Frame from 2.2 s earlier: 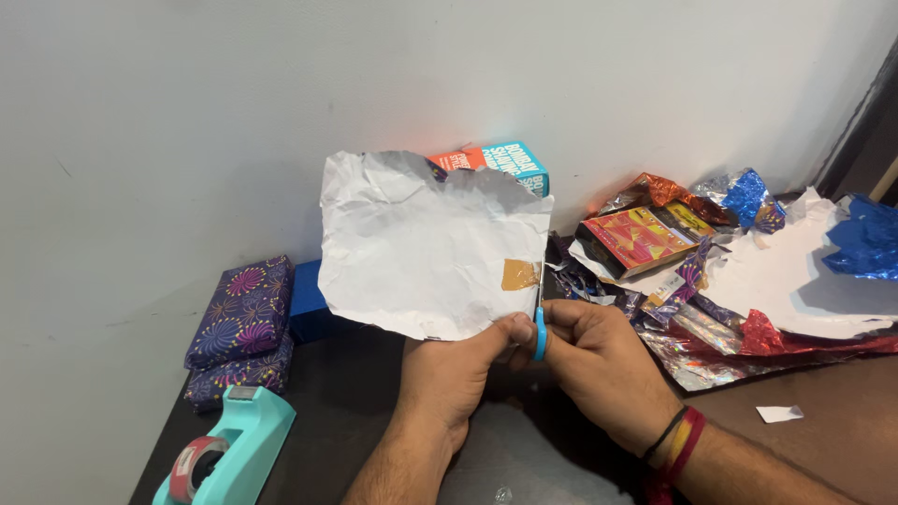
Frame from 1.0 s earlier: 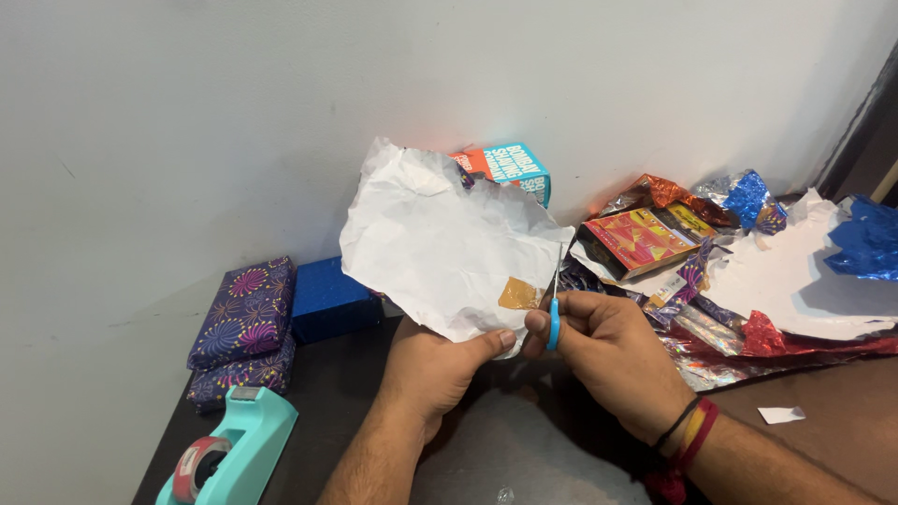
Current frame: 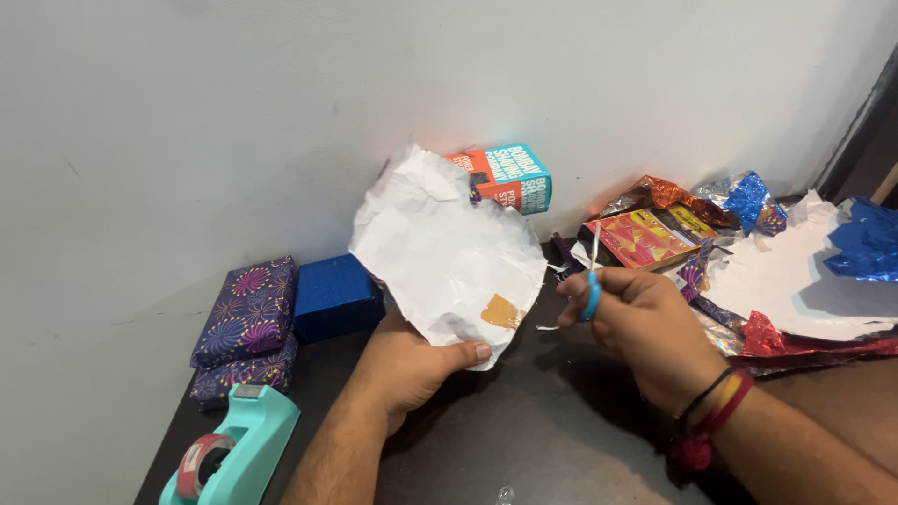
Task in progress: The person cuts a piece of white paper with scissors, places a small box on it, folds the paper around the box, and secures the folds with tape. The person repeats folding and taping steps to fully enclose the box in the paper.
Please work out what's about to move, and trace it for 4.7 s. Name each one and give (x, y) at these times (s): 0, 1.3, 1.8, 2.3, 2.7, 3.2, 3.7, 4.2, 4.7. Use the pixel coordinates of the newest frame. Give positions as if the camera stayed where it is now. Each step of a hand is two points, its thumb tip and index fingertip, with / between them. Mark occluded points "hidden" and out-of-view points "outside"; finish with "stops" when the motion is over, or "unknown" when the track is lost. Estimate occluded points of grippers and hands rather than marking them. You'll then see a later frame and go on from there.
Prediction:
white-backed wrapping paper piece with brown tape patch: (449, 260) (427, 241) (420, 232) (424, 234) (425, 234) stops
small blue-handled scissors: (592, 278) (569, 296) (516, 346) (519, 338) (518, 341) (517, 336) (519, 336) stops
left hand: (484, 352)/(471, 304) (493, 301)/(483, 291) (491, 297)/(475, 292) (494, 295)/(474, 287) (495, 297)/(476, 290) (495, 294)/(476, 282) (498, 299)/(480, 294) (498, 294)/(480, 286) (503, 294)/(485, 282)
right hand: (575, 287)/(562, 292) (548, 302)/(541, 307) (497, 367)/(484, 360) (504, 356)/(491, 352) (501, 355)/(488, 365) (496, 349)/(484, 366) (496, 350)/(486, 360) (500, 349)/(493, 365) (498, 345)/(488, 354)

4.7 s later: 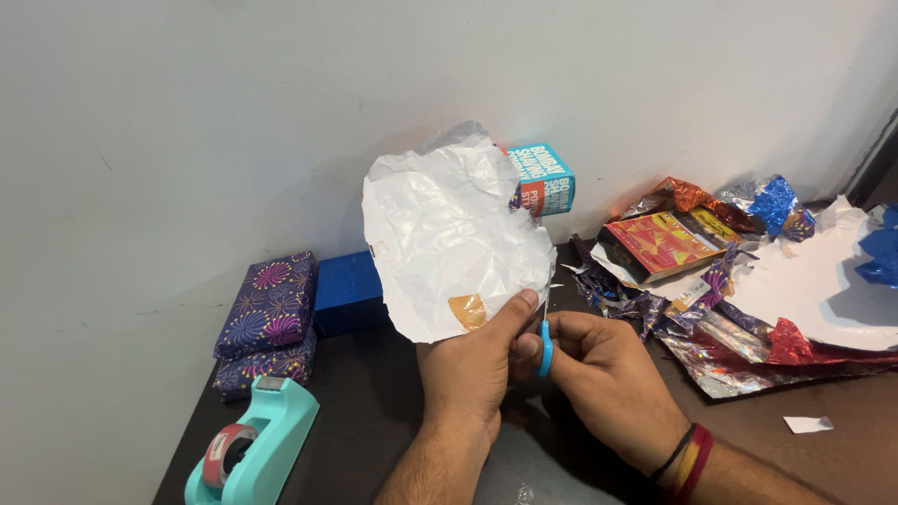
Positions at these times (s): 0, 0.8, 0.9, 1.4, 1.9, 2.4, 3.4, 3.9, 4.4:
white-backed wrapping paper piece with brown tape patch: (456, 234) (464, 236) (466, 236) (469, 235) (467, 228) (471, 223) (479, 228) (484, 234) (497, 234)
small blue-handled scissors: (544, 328) (549, 323) (549, 324) (552, 327) (549, 331) (549, 332) (556, 328) (557, 327) (568, 321)
left hand: (529, 293)/(509, 281) (529, 303)/(512, 290) (528, 305)/(517, 296) (524, 316)/(520, 307) (515, 317)/(503, 284) (510, 320)/(498, 287) (506, 329)/(490, 275) (509, 333)/(496, 271) (515, 336)/(502, 275)
right hand: (521, 343)/(509, 352) (530, 334)/(517, 347) (529, 337)/(515, 347) (532, 343)/(524, 357) (529, 349)/(518, 360) (530, 350)/(521, 357) (536, 350)/(533, 358) (537, 346)/(530, 352) (547, 329)/(544, 353)

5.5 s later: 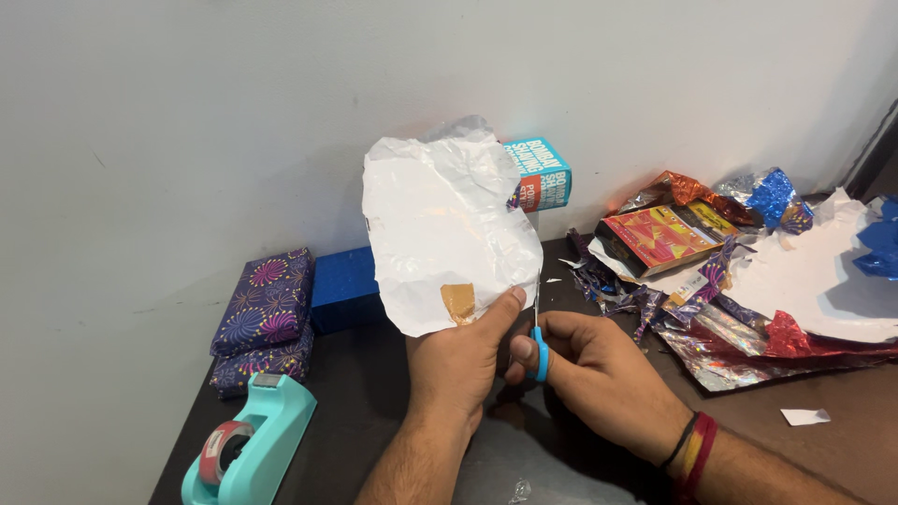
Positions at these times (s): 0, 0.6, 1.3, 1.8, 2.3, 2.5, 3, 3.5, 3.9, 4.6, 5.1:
white-backed wrapping paper piece with brown tape patch: (449, 229) (449, 231) (441, 229) (498, 223) (515, 240) (512, 254) (498, 318) (516, 353) (528, 407) (524, 404) (520, 406)
small blue-handled scissors: (537, 334) (539, 330) (547, 317) (607, 274) (609, 273) (609, 272) (589, 283) (581, 293) (561, 326) (616, 349) (595, 367)
left hand: (516, 295)/(499, 279) (519, 296)/(506, 286) (512, 286)/(490, 268) (494, 313)/(500, 289) (510, 296)/(503, 270) (467, 275)/(429, 248) (473, 268)/(417, 218) (467, 300)/(450, 265) (495, 336)/(489, 329) (489, 309)/(494, 305) (500, 307)/(497, 307)
right hand: (517, 347)/(508, 364) (518, 344)/(507, 355) (537, 322)/(514, 335) (586, 282)/(584, 276) (585, 286)/(596, 267) (582, 285)/(588, 264) (569, 306)/(551, 285) (563, 318)/(554, 312) (552, 362)/(544, 345) (608, 390)/(606, 366) (582, 410)/(596, 389)

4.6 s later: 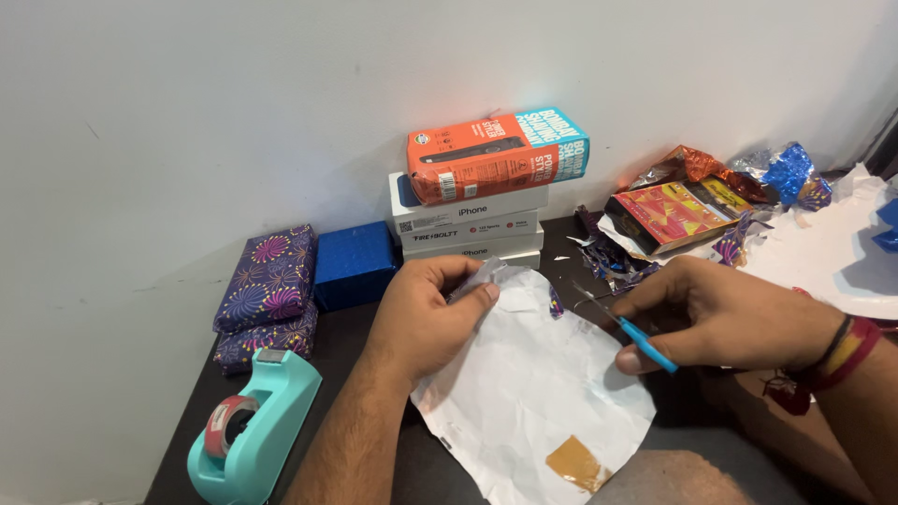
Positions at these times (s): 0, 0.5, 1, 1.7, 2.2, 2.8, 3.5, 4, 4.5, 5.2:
white-backed wrapping paper piece with brown tape patch: (533, 386) (529, 387) (535, 381) (532, 382) (534, 385) (535, 394) (531, 400) (530, 405) (532, 397) (537, 410)
small blue-handled scissors: (629, 330) (607, 348) (596, 338) (590, 331) (594, 332) (596, 334) (598, 337) (599, 336) (594, 333) (594, 323)
left hand: (498, 289)/(502, 285) (509, 286)/(505, 287) (504, 283)/(506, 287) (504, 283)/(507, 287) (511, 287)/(508, 294) (517, 299)/(512, 299) (522, 296)/(511, 305) (526, 301)/(519, 306) (527, 293)/(524, 302) (539, 311)/(532, 317)
right hand: (621, 371)/(617, 348) (595, 391)/(607, 370) (586, 377)/(572, 340) (581, 370)/(573, 345) (591, 370)/(597, 358) (584, 374)/(590, 361) (594, 380)/(580, 355) (590, 380)/(582, 357) (588, 376)/(583, 358) (594, 364)/(580, 351)

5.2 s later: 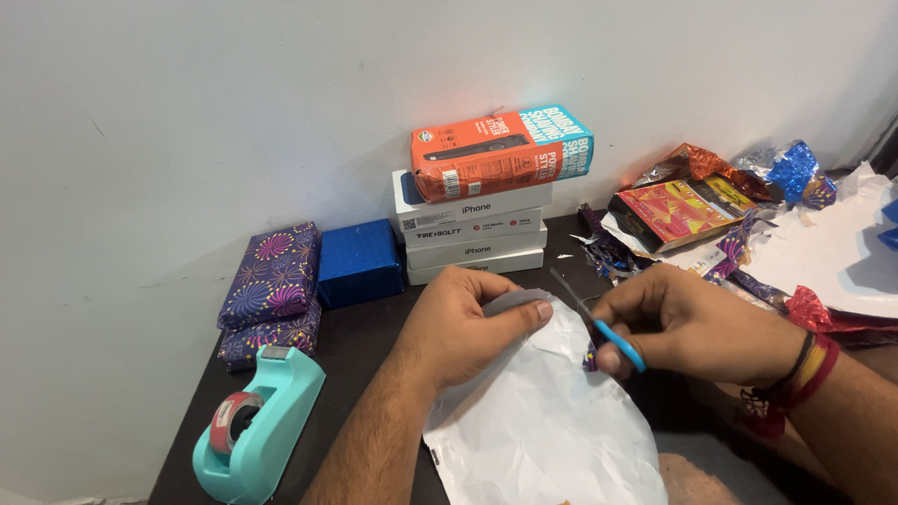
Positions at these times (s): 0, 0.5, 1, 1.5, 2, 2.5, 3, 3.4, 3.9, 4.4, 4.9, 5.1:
white-backed wrapping paper piece with brown tape patch: (544, 414) (524, 387) (452, 406) (482, 371) (495, 365) (510, 357) (519, 358) (544, 361) stops
small blue-handled scissors: (602, 327) (628, 284) (609, 276) (636, 255) (639, 318) (608, 329) (618, 329) (627, 330) stops
flat shiny red-and-yellow box: (682, 209) (682, 209) (682, 209) (682, 209) (682, 209) (682, 209) (682, 209) (682, 209) (682, 209) (707, 205) (697, 170) (784, 108)
left hand: (547, 314)/(539, 320) (495, 308)/(487, 276) (439, 288)/(453, 288) (423, 275)/(434, 265) (418, 292)/(417, 285) (395, 289)/(425, 283) (455, 341)/(446, 289) (474, 334)/(496, 298) (479, 355)/(475, 297) (476, 355)/(467, 310) (479, 354)/(467, 303) (477, 351)/(468, 302)
right hand: (602, 368)/(588, 354) (645, 304)/(646, 295) (610, 264)/(596, 295) (645, 226)/(603, 266) (638, 346)/(679, 320) (613, 341)/(626, 334) (565, 393)/(554, 367) (680, 232)/(674, 209) (664, 257)/(668, 202) (680, 262)/(668, 197) (679, 204)/(656, 156) (748, 155)/(756, 87)

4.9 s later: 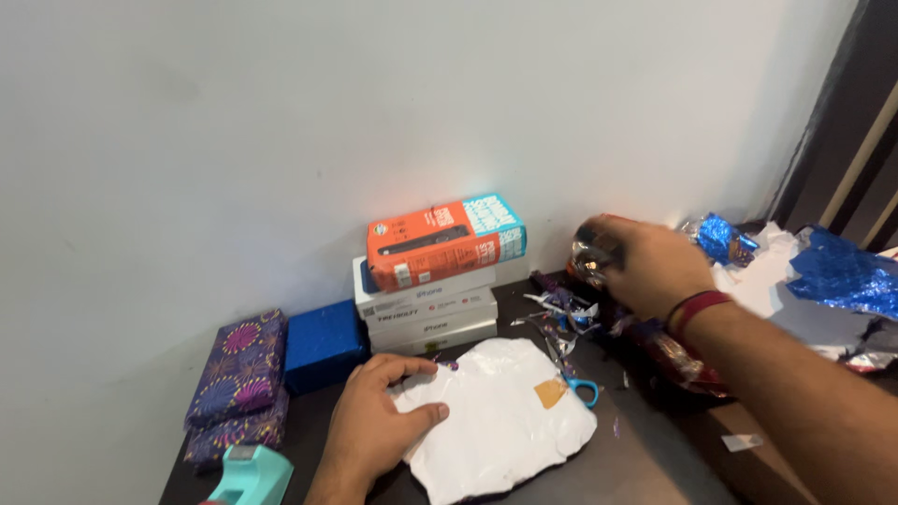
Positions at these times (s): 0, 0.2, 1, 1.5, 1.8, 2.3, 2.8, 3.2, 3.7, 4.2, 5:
white-backed wrapping paper piece with brown tape patch: (491, 418) (491, 418) (491, 418) (447, 420) (462, 426) (490, 419) (470, 415) (470, 415) (457, 415) (454, 414) (455, 422)
small blue-handled scissors: (575, 384) (575, 384) (575, 384) (575, 384) (575, 384) (575, 384) (575, 384) (586, 372) stops
flat shiny red-and-yellow box: (612, 244) (670, 195) (612, 252) (461, 428) (467, 428) (488, 408) (463, 409) stops
left hand: (444, 416)/(432, 366) (442, 412)/(433, 366) (421, 401)/(416, 354) (414, 391)/(413, 362) (410, 388)/(410, 365) (395, 390)/(396, 370) (410, 402)/(400, 366) (412, 401)/(398, 366) (393, 375)/(392, 377) (416, 388)/(406, 358) (411, 388)/(410, 375)
right hand: (609, 267)/(587, 226) (657, 227)/(656, 171) (617, 268)/(622, 242) (445, 504)/(433, 411) (511, 456)/(471, 372) (543, 431)/(507, 335) (561, 401)/(529, 323) (600, 377)/(582, 359) (484, 453)/(459, 383) (480, 457)/(466, 387) (485, 454)/(476, 376)

